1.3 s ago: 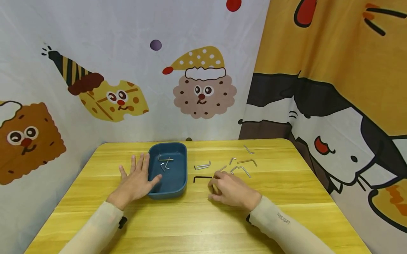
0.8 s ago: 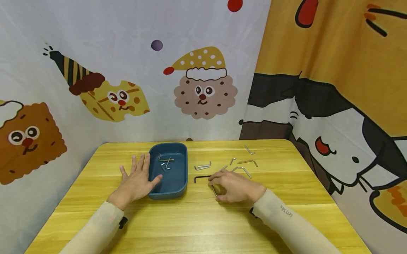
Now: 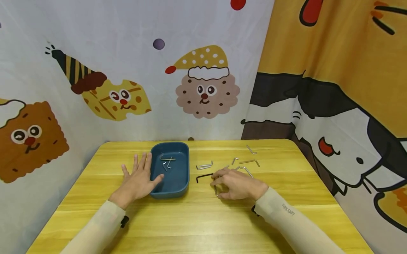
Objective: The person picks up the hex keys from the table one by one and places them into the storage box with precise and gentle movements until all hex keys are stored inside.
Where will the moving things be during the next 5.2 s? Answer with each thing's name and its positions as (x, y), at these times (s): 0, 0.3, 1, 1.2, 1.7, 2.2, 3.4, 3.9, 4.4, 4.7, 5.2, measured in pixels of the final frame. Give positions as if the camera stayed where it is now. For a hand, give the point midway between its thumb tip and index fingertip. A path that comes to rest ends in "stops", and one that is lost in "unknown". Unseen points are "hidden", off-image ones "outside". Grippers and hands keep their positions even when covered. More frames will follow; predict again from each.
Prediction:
bronze hex key: (216, 190) (215, 190) (215, 191) (214, 192) (210, 189) (203, 187) (189, 169) (179, 163) (170, 161) (166, 161) (162, 160)
right hand: (216, 192) (216, 192) (214, 194) (214, 194) (209, 190) (204, 186) (188, 169) (178, 164) (169, 161) (165, 162) (161, 162)

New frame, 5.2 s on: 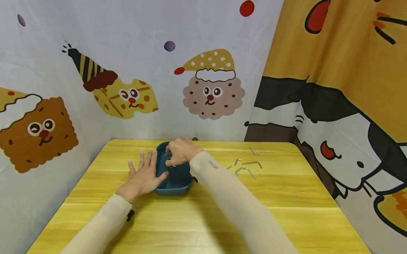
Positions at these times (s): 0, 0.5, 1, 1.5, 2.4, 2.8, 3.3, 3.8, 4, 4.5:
black hex key: (205, 175) (205, 175) (205, 175) (205, 175) (207, 174) (205, 175) (204, 178) (210, 181) stops
right hand: (166, 159) (166, 156) (178, 157) (200, 164) (210, 179) (206, 185) (202, 184) (207, 185) (208, 186) (210, 187)

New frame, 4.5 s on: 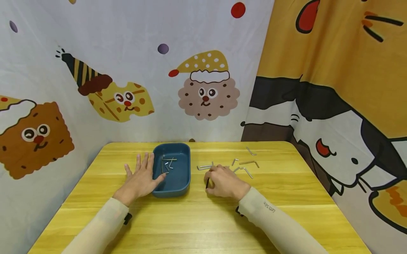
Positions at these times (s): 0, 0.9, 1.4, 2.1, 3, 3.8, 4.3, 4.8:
black hex key: (207, 183) (206, 181) (196, 173) (178, 166) (165, 156) (162, 155) stops
right hand: (207, 188) (204, 184) (196, 174) (177, 167) (164, 157) stops

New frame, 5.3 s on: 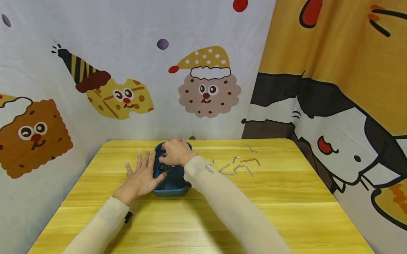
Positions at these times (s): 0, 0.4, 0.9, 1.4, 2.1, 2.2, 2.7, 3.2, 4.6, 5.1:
right hand: (161, 154) (164, 155) (175, 157) (188, 158) (202, 161) (204, 161) (214, 160) (221, 161) (234, 162) (234, 164)

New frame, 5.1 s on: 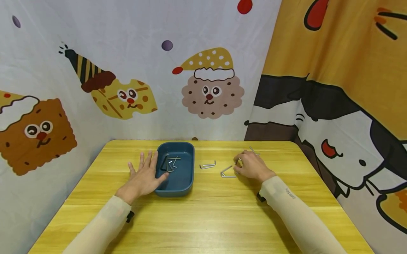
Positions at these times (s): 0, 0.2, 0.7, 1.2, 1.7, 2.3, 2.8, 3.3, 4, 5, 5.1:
small silver hex key: (237, 161) (237, 162) (237, 163) (237, 163) (237, 163) (235, 164) (230, 162) (222, 161) (209, 162) (189, 162) (187, 162)
right hand: (236, 166) (235, 166) (235, 167) (235, 167) (236, 166) (236, 165) (229, 163) (221, 162) (208, 163) (187, 165) (186, 165)

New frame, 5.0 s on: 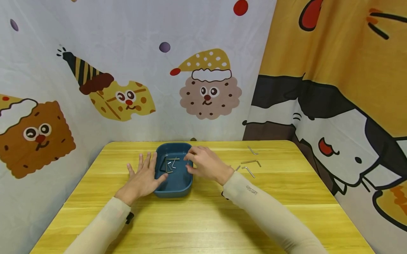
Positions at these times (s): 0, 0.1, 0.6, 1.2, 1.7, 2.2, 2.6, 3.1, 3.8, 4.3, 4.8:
small silver hex key: (188, 162) (186, 162) (175, 162) (168, 159) (164, 158) (164, 158) (165, 159) (166, 161) (166, 164) stops
right hand: (186, 165) (184, 165) (175, 163) (167, 161) (163, 159) (162, 160) (163, 161) (164, 162) (175, 170) (186, 173) (199, 169)

